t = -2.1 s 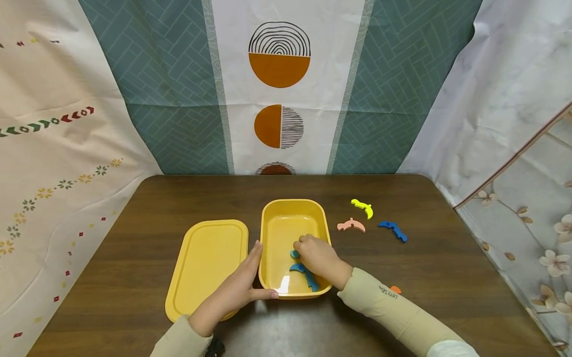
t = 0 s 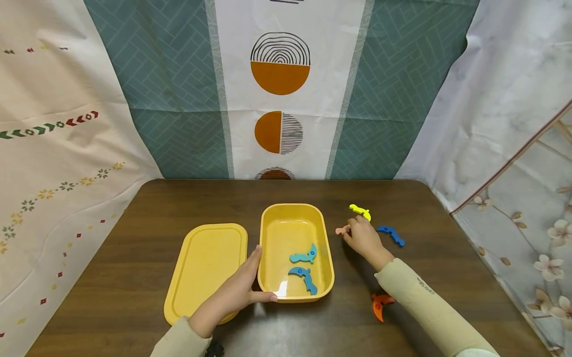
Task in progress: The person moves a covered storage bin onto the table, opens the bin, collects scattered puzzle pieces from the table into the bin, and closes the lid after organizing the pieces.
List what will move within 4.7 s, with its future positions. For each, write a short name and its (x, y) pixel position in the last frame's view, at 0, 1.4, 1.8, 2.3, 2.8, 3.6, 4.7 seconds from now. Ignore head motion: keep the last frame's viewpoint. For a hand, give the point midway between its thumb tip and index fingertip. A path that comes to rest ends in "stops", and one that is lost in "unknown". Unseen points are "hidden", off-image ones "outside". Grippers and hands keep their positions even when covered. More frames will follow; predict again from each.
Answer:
pink plastic puzzle piece: (345, 229) (345, 229) (346, 228) (345, 228) (346, 228) (349, 230) (335, 217)

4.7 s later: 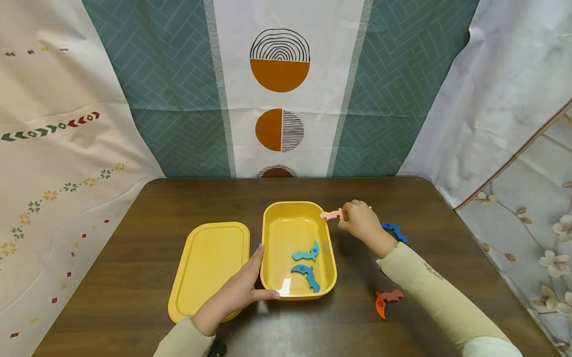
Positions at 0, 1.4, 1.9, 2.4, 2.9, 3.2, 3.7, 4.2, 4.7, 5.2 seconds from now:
pink plastic puzzle piece: (335, 214) (297, 220) (289, 229) (287, 235) (288, 238) (288, 239) (288, 238) stops
right hand: (344, 222) (305, 226) (296, 233) (296, 238) (297, 242) (297, 241) (294, 238) (295, 218) (307, 207) (327, 196)

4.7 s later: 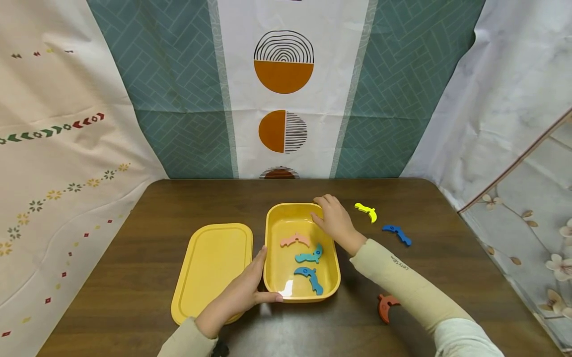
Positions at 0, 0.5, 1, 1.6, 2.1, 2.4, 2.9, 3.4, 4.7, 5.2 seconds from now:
right hand: (311, 208) (331, 197) (345, 197) (357, 201) (361, 205) (362, 206) (362, 214) (368, 217) (368, 221) (362, 222)

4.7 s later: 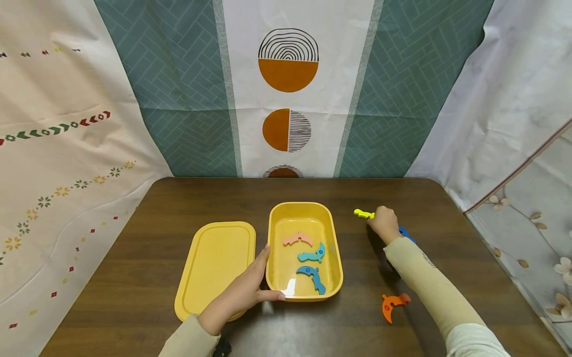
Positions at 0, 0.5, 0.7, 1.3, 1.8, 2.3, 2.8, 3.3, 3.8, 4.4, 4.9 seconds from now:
neon yellow plastic puzzle piece: (366, 214) (362, 214) (359, 212) (349, 208) (339, 208) (327, 213) (311, 225) (302, 237) (293, 249) (285, 263) (284, 266)
right hand: (371, 221) (366, 221) (363, 220) (354, 214) (345, 213) (332, 218) (318, 229) (305, 239) (297, 250) (290, 261) (286, 263)

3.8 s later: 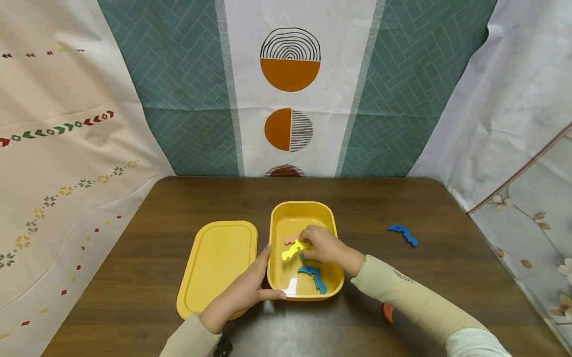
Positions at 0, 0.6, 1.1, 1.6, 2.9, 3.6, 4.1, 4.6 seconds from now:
neon yellow plastic puzzle piece: (295, 249) (286, 262) stops
right hand: (299, 249) (292, 261) (288, 263) (287, 263) (303, 246) (328, 246) (348, 259) (358, 276)

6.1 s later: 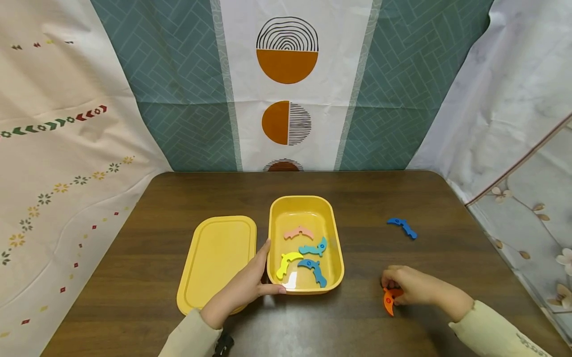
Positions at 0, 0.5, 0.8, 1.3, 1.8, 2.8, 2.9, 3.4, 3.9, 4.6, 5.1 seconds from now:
orange plastic puzzle piece: (390, 296) (389, 294) (386, 291) (379, 273) (371, 260) (344, 243) (341, 241) (324, 236) (307, 232) (292, 232) (287, 232)
right hand: (387, 298) (387, 295) (385, 292) (380, 276) (372, 262) (347, 247) (344, 246) (326, 238) (310, 235) (296, 233) (289, 232)

